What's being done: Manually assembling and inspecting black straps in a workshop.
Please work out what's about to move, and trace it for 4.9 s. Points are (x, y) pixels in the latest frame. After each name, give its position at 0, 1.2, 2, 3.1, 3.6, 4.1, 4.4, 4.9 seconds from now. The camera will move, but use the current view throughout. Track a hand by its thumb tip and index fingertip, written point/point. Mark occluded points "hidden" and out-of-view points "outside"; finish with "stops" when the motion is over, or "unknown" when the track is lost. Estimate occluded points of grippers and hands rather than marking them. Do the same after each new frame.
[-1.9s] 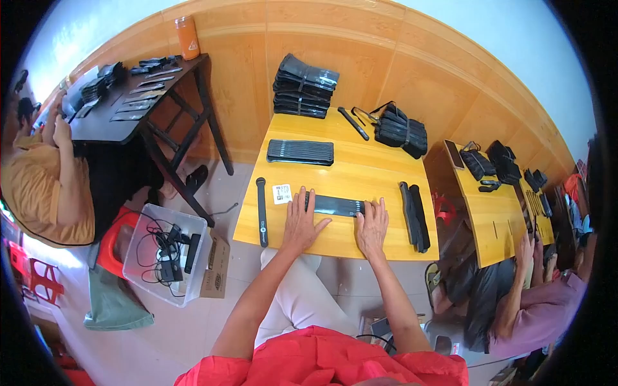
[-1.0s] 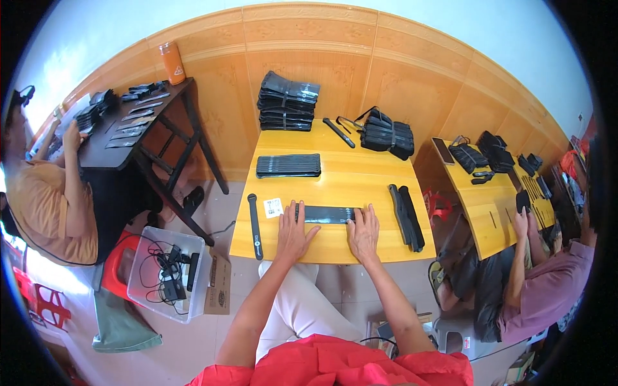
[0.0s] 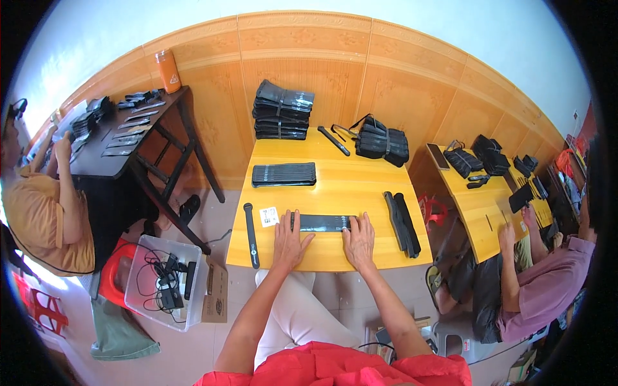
thin stack of black hook-and-loop straps: (251, 235) (251, 235) (249, 225) (286, 253) (286, 251) (281, 252) (279, 252) (274, 253)
right hand: (346, 231)/(353, 219) (348, 228)/(356, 216) (349, 226)/(355, 215) (322, 292)/(320, 284) (327, 289)/(326, 283) stops

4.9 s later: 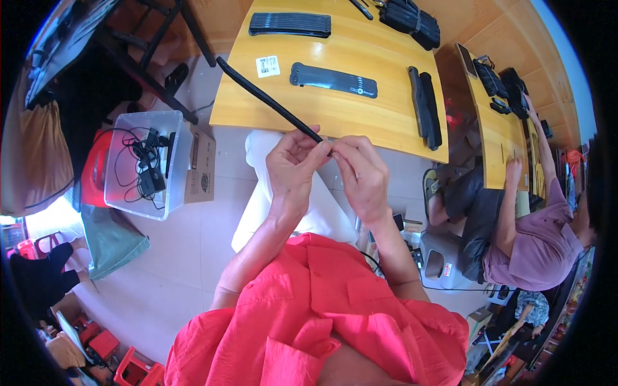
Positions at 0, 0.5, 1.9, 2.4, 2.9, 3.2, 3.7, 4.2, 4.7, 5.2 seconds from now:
thin stack of black hook-and-loop straps: (273, 104) (276, 104) (325, 121) (285, 189) (169, 138) (215, 92) (252, 80) stops
black strap with white logo: hidden hidden hidden (366, 175) (443, 154) (392, 145) (380, 167) (345, 138) (331, 98) (334, 92)
left hand: (326, 143)/(318, 129) (325, 141)/(316, 124) (328, 169)/(318, 197) (239, 204)/(226, 224) (135, 177)/(133, 203) (187, 123)/(188, 149) (233, 116)/(236, 125) (307, 145)/(310, 146) (286, 88)/(287, 90) (289, 87)/(287, 82)
right hand: (338, 155)/(339, 145) (338, 149)/(337, 143) (327, 176)/(340, 178) (402, 159)/(405, 177) (476, 142)/(472, 156) (443, 142)/(443, 155) (419, 162)/(419, 161) (388, 138)/(386, 125) (376, 110)/(376, 107) (378, 102)/(379, 98)

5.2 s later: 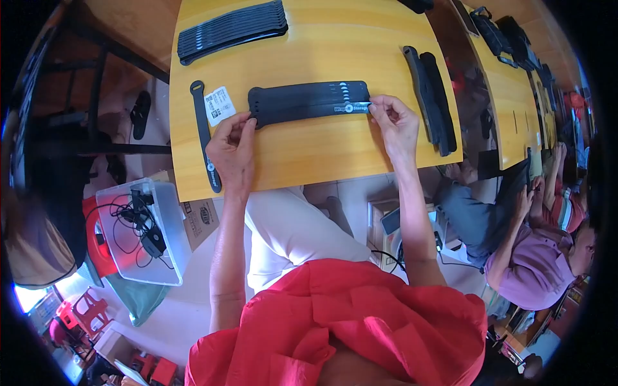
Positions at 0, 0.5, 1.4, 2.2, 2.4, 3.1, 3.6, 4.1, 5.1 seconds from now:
left hand: (252, 122)/(248, 115) (252, 121)/(247, 117) (251, 120)/(247, 116) (252, 119)/(247, 116) (251, 120)/(246, 117) (251, 119)/(246, 117) (252, 119)/(247, 117) (253, 116)/(247, 115) (304, 126)/(271, 86)

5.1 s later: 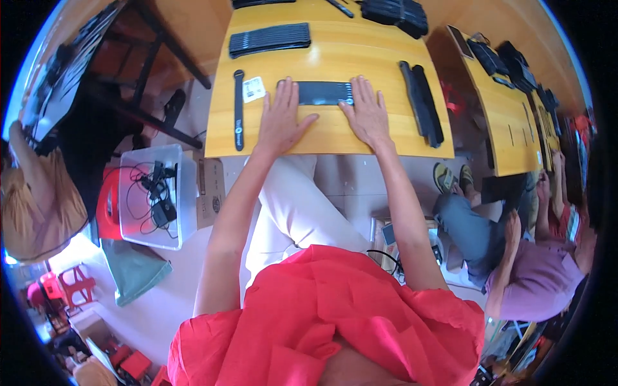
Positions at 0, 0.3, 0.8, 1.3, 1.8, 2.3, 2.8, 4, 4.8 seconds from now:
thin stack of black hook-and-loop straps: (238, 110) (238, 110) (233, 104) (257, 147) (266, 157) (256, 164) (246, 163) (257, 156) (252, 169)
left hand: (315, 116)/(293, 83) (307, 110)/(283, 82) (230, 129)/(217, 130) (251, 173)/(262, 160) (275, 187)/(286, 168) (287, 191)/(284, 173) (288, 193)/(280, 173) (283, 200)/(290, 210) (285, 205)/(290, 205)
right hand: (344, 102)/(356, 80) (341, 101)/(354, 79) (356, 93)/(363, 82) (348, 134)/(347, 123) (301, 204)/(296, 190) (308, 203)/(303, 194) (307, 201)/(302, 195) (294, 198)/(291, 194) unknown

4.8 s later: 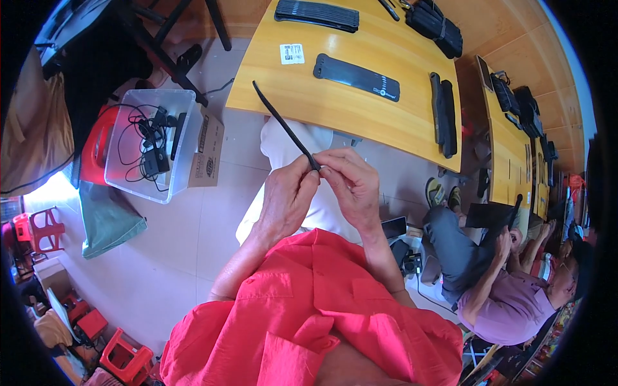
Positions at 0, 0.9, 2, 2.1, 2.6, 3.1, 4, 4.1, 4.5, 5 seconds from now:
thin stack of black hook-and-loop straps: (285, 126) (280, 130) (262, 127) (266, 124) (285, 120) (279, 123) (283, 130) (305, 145) (325, 135) (317, 184)
left hand: (313, 171)/(315, 172) (316, 167)/(315, 174) (309, 168)/(305, 174) (309, 168)/(305, 175) (313, 175)/(306, 180) (314, 171)/(309, 178) (310, 173)/(300, 190) (310, 180)/(299, 198) (319, 178)/(310, 198) (268, 222)/(251, 240)

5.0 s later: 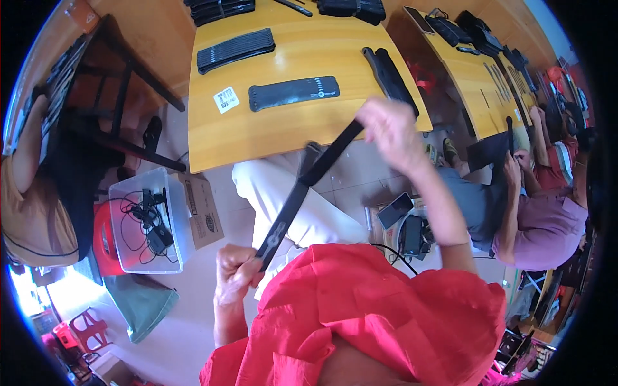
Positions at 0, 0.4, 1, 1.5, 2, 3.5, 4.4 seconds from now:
thin stack of black hook-and-loop straps: (288, 210) (246, 238) (265, 213) (271, 192) (256, 200) (248, 192) (253, 189)
black strap with white logo: (333, 152) (412, 43) (362, 69) (346, 86) stops
left hand: (258, 260)/(251, 280) (206, 284)/(207, 302) (240, 257)/(244, 277) (263, 232)/(266, 253) (267, 219)/(278, 236) (279, 209)/(288, 218) (282, 207)/(287, 218)
right hand: (358, 114)/(362, 116) (438, 24)/(440, 34) (380, 85)/(380, 81) (331, 165)/(330, 142) (283, 220)/(267, 203) (294, 202)/(277, 192) (291, 205)/(279, 192)

